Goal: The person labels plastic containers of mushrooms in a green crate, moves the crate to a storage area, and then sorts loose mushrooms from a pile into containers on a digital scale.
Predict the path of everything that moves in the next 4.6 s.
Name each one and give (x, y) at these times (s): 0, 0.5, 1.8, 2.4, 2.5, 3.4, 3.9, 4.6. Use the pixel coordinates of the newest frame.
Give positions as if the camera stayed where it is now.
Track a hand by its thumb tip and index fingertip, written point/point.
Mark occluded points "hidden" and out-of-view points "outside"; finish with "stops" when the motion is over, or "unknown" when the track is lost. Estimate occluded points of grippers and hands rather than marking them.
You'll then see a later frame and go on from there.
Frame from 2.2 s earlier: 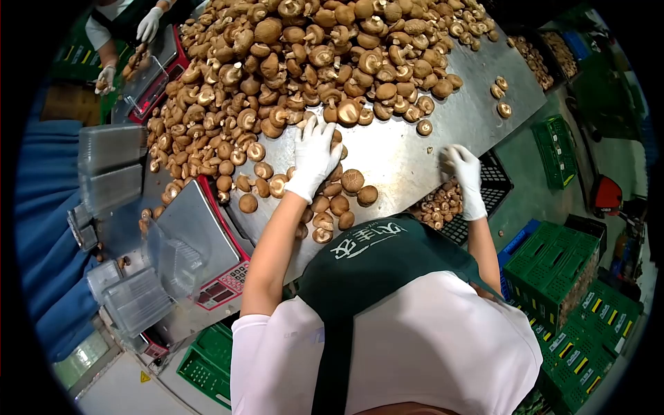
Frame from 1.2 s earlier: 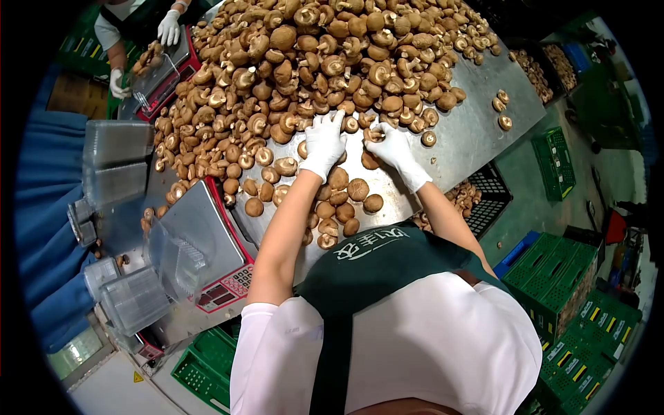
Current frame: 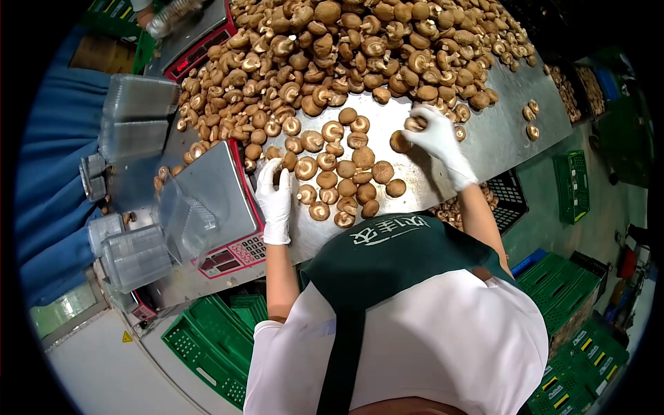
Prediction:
small bunch of shiitake mushrooms: hidden hidden (366, 150) (384, 140) (388, 140) (489, 196) hidden hidden
left hand: (285, 172)/(278, 161) (289, 157)/(283, 147) (303, 143)/(294, 136) (301, 133)/(281, 118) (305, 122)/(286, 107) (347, 165)/(342, 151) (366, 156)/(359, 133) (393, 169)/(388, 129)
right hand: (409, 133)/(414, 118) (459, 142)/(459, 132) (357, 140)/(345, 135) (380, 145)/(373, 125) (392, 124)/(376, 125) (498, 179)/(477, 177) (414, 113)/(425, 90) (450, 132)/(459, 117)

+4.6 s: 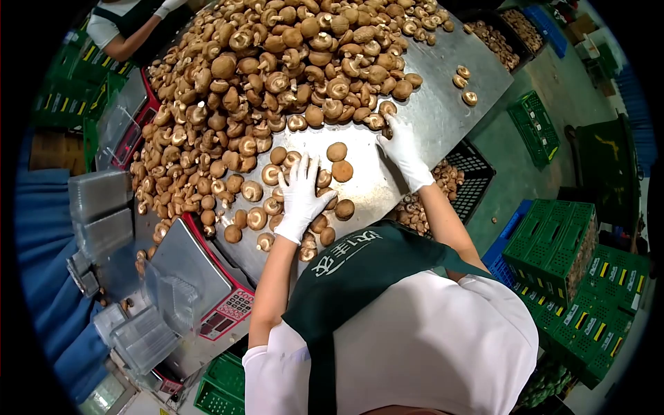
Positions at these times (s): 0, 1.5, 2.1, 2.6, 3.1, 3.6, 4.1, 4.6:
brown shiitake mushroom: hidden (372, 131) (377, 142) (394, 180) hidden hidden hidden hidden
left hand: (334, 192)/(316, 157) (330, 194)/(316, 170) (332, 193)/(317, 169) (340, 194)/(330, 169) (336, 199)/(326, 174) (334, 200)/(323, 177) stops
right hand: (380, 135)/(384, 117) (441, 170)/(439, 165) (379, 139)/(376, 136) (395, 172)/(394, 176) (377, 142)/(383, 122) (345, 167)/(345, 151) (319, 157)/(322, 134) (322, 130)/(324, 113)

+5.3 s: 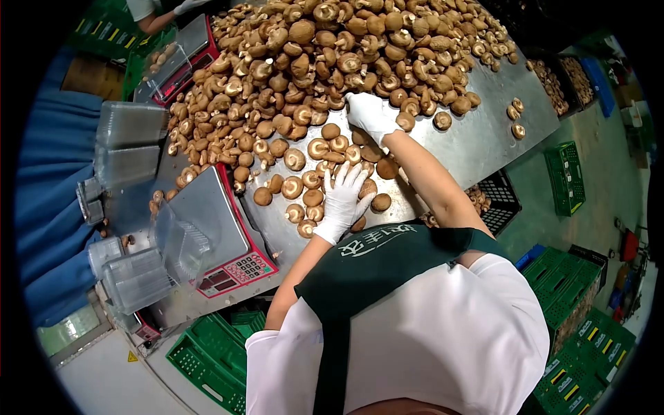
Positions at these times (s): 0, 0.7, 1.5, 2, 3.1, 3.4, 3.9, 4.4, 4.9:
left hand: (371, 194)/(365, 171) (373, 193)/(367, 169) (372, 194)/(367, 169) (372, 193)/(367, 170) (336, 242)/(327, 209) (339, 217)/(327, 187) (311, 216)/(295, 199) (327, 223)/(312, 202) (321, 235)/(288, 212)
right hand: (352, 111)/(350, 102) (484, 172)/(493, 162) (437, 143)/(437, 127) (433, 119)/(436, 98) (378, 214)/(378, 169) (364, 189)/(356, 159) (351, 152)/(351, 128) (348, 189)/(345, 175) (385, 169)/(391, 142)

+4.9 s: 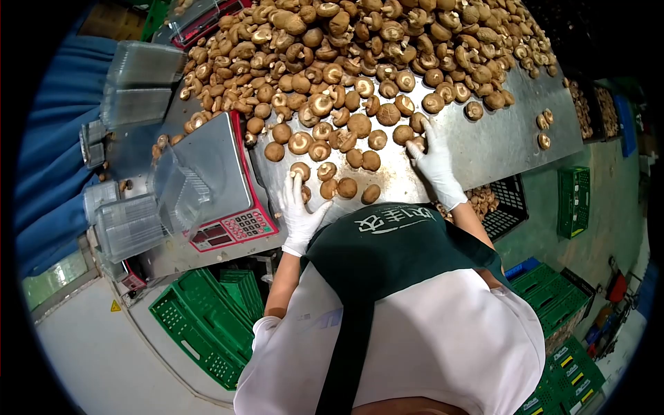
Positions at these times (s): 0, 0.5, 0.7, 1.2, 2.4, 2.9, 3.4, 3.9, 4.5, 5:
brown shiitake mushroom: hidden hidden hidden hidden (375, 169) (378, 164) (422, 170) hidden hidden hidden
left hand: (330, 202)/(300, 172) (331, 184)/(305, 150) (318, 193)/(287, 167) (337, 190)/(312, 160) (319, 176)/(316, 172) (300, 185)/(287, 172) (313, 189)/(295, 167) (341, 194)/(314, 143) (344, 187)/(331, 141) (338, 194)/(319, 146)
right hand: (409, 146)/(420, 120) (396, 161)/(409, 124) (404, 173)/(419, 134) (379, 195)/(376, 153) (364, 188)/(360, 164) (375, 167)/(372, 157) (420, 174)/(420, 162) (396, 193)/(419, 146) (365, 179)/(365, 131) (351, 192)/(356, 140)

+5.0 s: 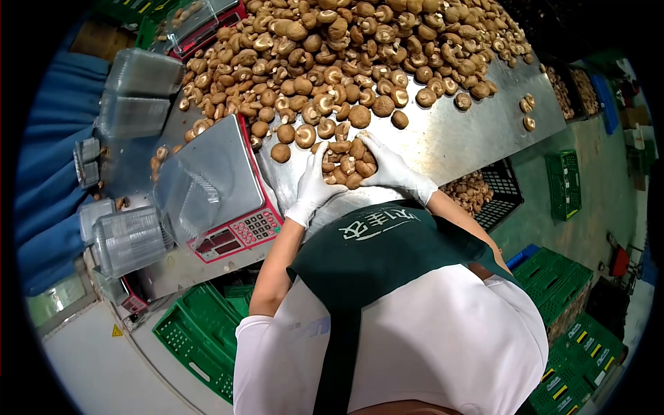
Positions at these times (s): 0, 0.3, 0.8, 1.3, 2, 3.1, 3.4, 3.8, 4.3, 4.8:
handful of brown mushrooms: (348, 163) (349, 158) (338, 161) (337, 162) (341, 156) (345, 148) (353, 154) (350, 157) (331, 167) (180, 211)
left hand: (347, 188)/(326, 141) (345, 184)/(326, 138) (341, 189)/(326, 152) (331, 187)/(293, 154) (341, 184)/(315, 140) (343, 179)/(322, 127) (352, 182)/(330, 137) (357, 179)/(330, 144) (344, 183)/(325, 147) (218, 200)/(173, 181)
right hand: (360, 183)/(361, 135) (362, 178)/(362, 131) (349, 169)/(346, 149) (451, 159)/(455, 142) (367, 181)/(364, 133) (360, 175)/(361, 115) (367, 174)/(356, 129) (358, 179)/(347, 144) (343, 184)/(331, 142) (212, 211)/(178, 174)

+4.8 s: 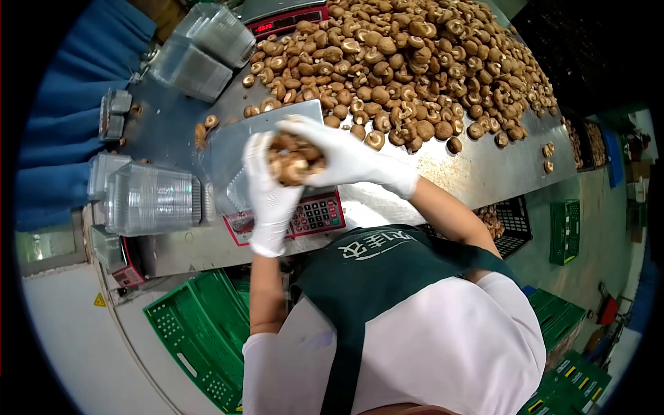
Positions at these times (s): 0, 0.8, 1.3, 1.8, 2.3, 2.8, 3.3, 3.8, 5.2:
clear plastic clamshell container: (234, 171) (234, 171) (234, 171) (253, 167) (236, 168) (240, 165) (239, 168) (255, 171) (229, 263)
handful of brown mushrooms: (295, 159) (192, 182) (192, 182) (192, 182) (192, 182) (192, 182) (192, 182) (213, 179) (178, 298)
pair of brown mushrooms: hidden (351, 143) (348, 147) (335, 115) (250, 173) (250, 173) (250, 173) (250, 173) (217, 274)
left hand: (308, 170)/(272, 133) (196, 184)/(188, 174) (219, 185)/(209, 175) (237, 168)/(232, 157) (199, 178)/(204, 170) (190, 159)/(197, 156) (227, 197)/(221, 183) (243, 213)/(241, 207) (218, 277)/(206, 252)
right hand: (307, 176)/(286, 126) (353, 149)/(363, 124) (344, 159)/(339, 138) (332, 135)/(330, 114) (285, 165)/(272, 145) (336, 135)/(335, 127) (306, 141)/(309, 133) (301, 161)/(303, 161) (252, 253)/(244, 244)

